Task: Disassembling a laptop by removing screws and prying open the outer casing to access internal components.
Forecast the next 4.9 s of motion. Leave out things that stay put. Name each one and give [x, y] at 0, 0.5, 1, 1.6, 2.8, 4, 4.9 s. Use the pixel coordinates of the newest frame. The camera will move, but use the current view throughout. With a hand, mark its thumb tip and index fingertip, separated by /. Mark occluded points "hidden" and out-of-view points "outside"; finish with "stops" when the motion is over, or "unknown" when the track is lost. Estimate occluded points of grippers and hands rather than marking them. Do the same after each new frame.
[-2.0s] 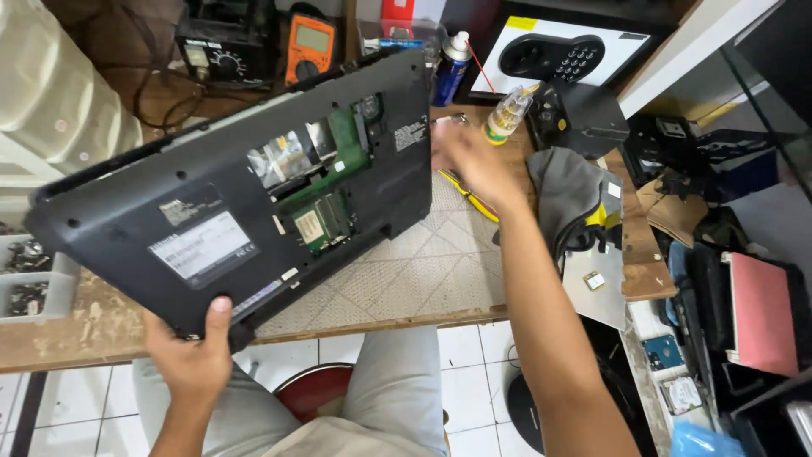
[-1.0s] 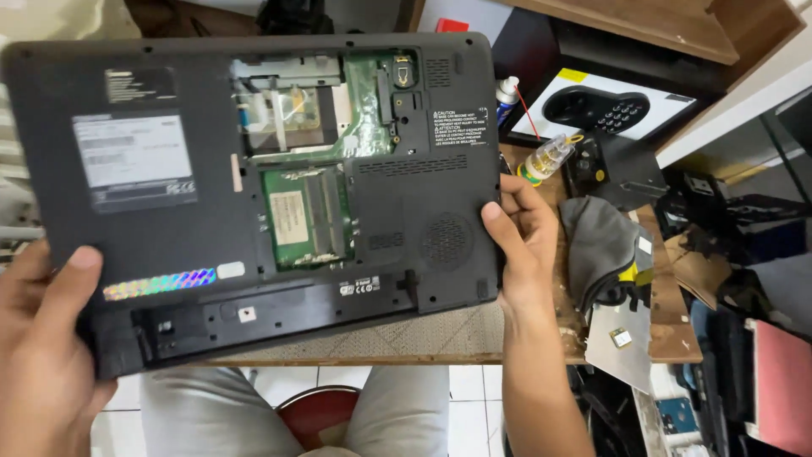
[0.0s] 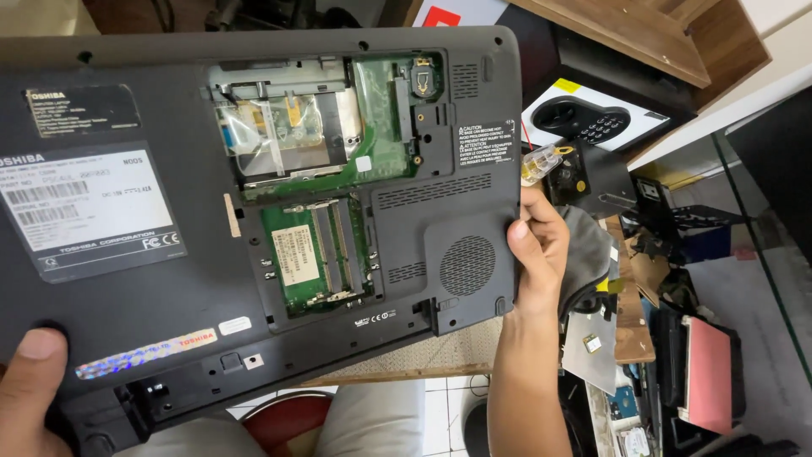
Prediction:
black Toshiba laptop: [254, 228] [258, 226] [256, 233] [243, 216] [258, 230] [276, 248] [285, 236]
orange and black screwdriver: [558, 295] [558, 295] [558, 295] [558, 295] [558, 295] [546, 271] [490, 350]
left hand: [46, 333]/[21, 300] [72, 331]/[45, 313] [65, 327]/[55, 288] [44, 359]/[48, 329] [65, 325]/[53, 266] [144, 325]/[81, 319] [198, 349]/[166, 318]
right hand: [521, 217]/[502, 203] [520, 221]/[501, 194] [516, 221]/[501, 197] [508, 215]/[492, 191] [506, 222]/[509, 176] [547, 281]/[548, 270] [495, 359]/[518, 370]

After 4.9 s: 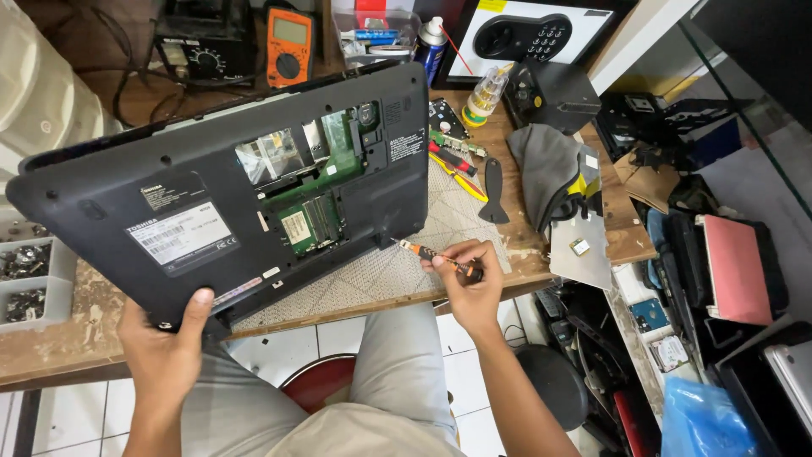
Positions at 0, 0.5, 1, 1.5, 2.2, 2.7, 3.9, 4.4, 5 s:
orange and black screwdriver: [438, 258] [433, 256] [415, 250] [397, 235] [390, 209] [384, 218] [386, 212] [378, 222] [378, 215]
left hand: [202, 291]/[174, 275] [197, 277]/[169, 258] [194, 270]/[122, 263] [197, 256]/[133, 248] [253, 246]/[222, 214] [341, 214]/[358, 187] [354, 232]/[365, 213] [349, 229]/[370, 211] [386, 225]/[390, 186]
right hand: [439, 260]/[459, 266] [427, 255]/[443, 258] [414, 247]/[425, 251] [393, 230]/[405, 229] [379, 219]/[396, 199] [380, 227]/[380, 216] [386, 225]/[384, 217] [391, 220]/[404, 216] [387, 220]/[381, 205]

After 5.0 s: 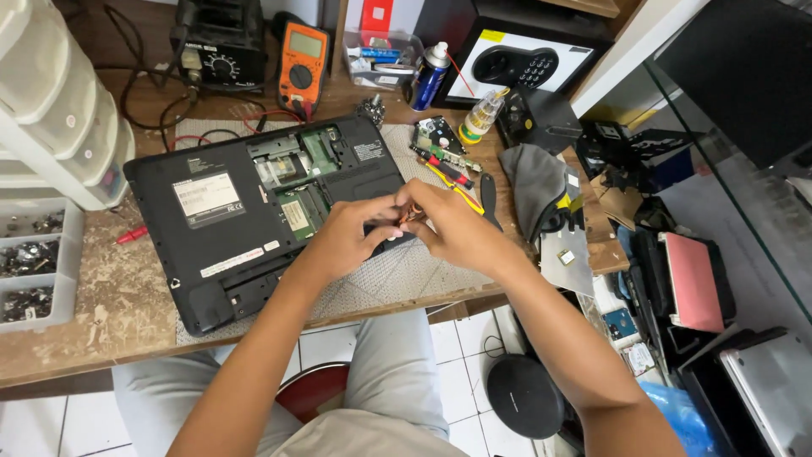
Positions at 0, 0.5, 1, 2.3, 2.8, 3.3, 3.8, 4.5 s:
orange and black screwdriver: [405, 218] [411, 218] [424, 215] [406, 218] [404, 221] hidden hidden hidden
left hand: [402, 230]/[406, 193] [396, 225]/[407, 200] [336, 198]/[316, 177] [335, 195]/[315, 179] [376, 204]/[382, 181] [511, 208]/[507, 181] [478, 193]/[435, 214] [489, 188]/[450, 199]
right hand: [405, 225]/[402, 210] [401, 228]/[423, 193] [412, 229]/[460, 191] [393, 232]/[423, 195] [391, 234]/[417, 201] [406, 243]/[404, 237] [398, 248]/[397, 238] [403, 267]/[402, 254]

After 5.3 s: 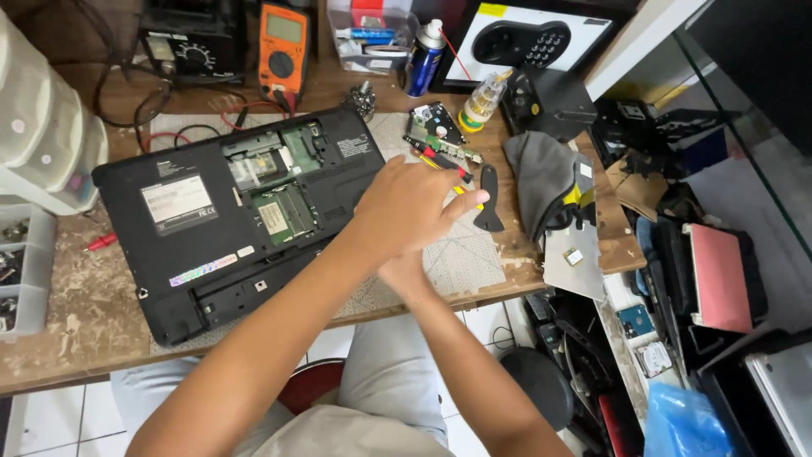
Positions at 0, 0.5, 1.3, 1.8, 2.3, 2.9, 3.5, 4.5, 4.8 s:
orange and black screwdriver: hidden [417, 227] [396, 230] [398, 226] [429, 206] [420, 221] [391, 229] [389, 225] [390, 238]
left hand: [481, 195]/[455, 193] [402, 222]/[417, 212] [391, 228]/[408, 214] [398, 232]/[404, 219] [354, 236]/[362, 223] [360, 246]/[364, 236] [334, 251]/[346, 229] [334, 255]/[347, 236] [334, 256]/[347, 237]
right hand: [397, 237]/[393, 216] [378, 233]/[384, 218] [391, 240]/[380, 244] [389, 241]/[383, 238] [433, 209]/[431, 193] [415, 230]/[440, 202] [381, 241]/[401, 204] [389, 242]/[404, 198] [387, 248]/[406, 214]

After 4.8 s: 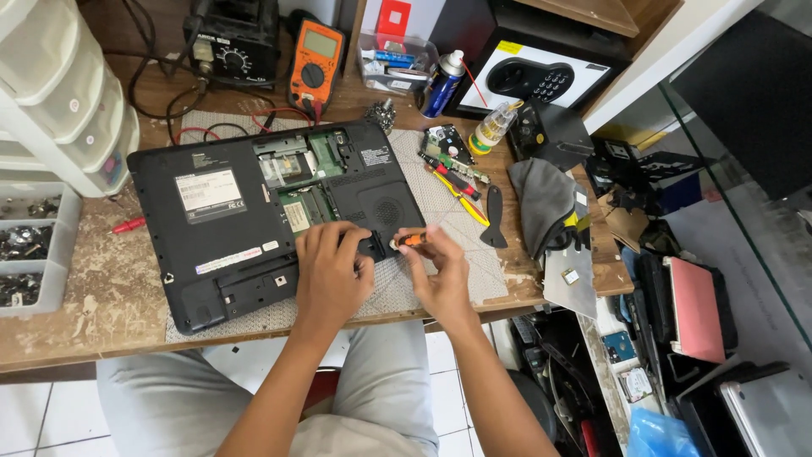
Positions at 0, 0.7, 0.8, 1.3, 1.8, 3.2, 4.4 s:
black Toshiba laptop: [277, 218] [277, 218] [277, 218] [277, 218] [277, 218] [282, 209] [316, 179]
orange and black screwdriver: [411, 240] [405, 239] [407, 233] [412, 227] [415, 229] [469, 203] hidden
left hand: [353, 254]/[367, 237] [352, 253]/[366, 238] [352, 254]/[366, 238] [350, 253]/[367, 238] [351, 253]/[368, 237] [260, 148]/[250, 136] [330, 129]/[317, 103]
right hand: [406, 250]/[429, 217] [397, 248]/[415, 219] [399, 243]/[420, 210] [407, 238]/[431, 202] [404, 240]/[431, 204] [459, 218]/[493, 186] [457, 189]/[445, 176]

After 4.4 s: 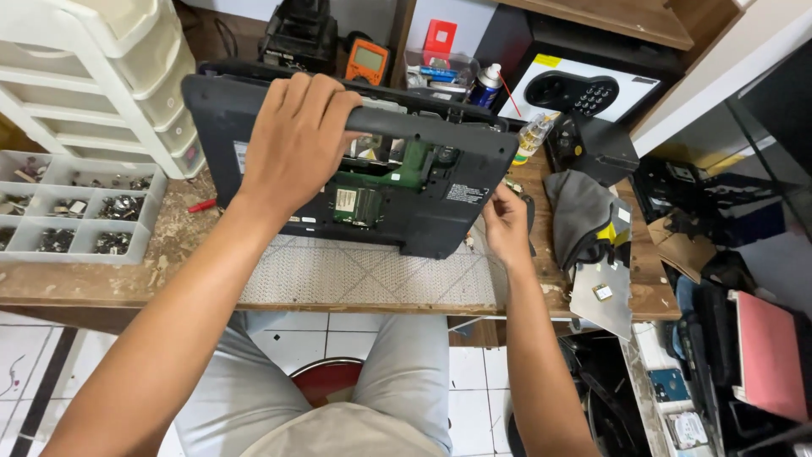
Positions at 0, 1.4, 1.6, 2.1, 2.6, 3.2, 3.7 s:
left hand: [362, 126]/[350, 101] [356, 140]/[346, 114] [378, 161]/[340, 129] [391, 189]/[335, 158] [386, 192]/[333, 160] [381, 200]/[333, 169] [385, 173]/[341, 153]
right hand: [482, 191]/[472, 179] [486, 193]/[474, 181] [479, 189]/[465, 180] [469, 190]/[463, 175] [467, 215]/[467, 197] [477, 211]/[486, 186] [486, 171]/[507, 137]

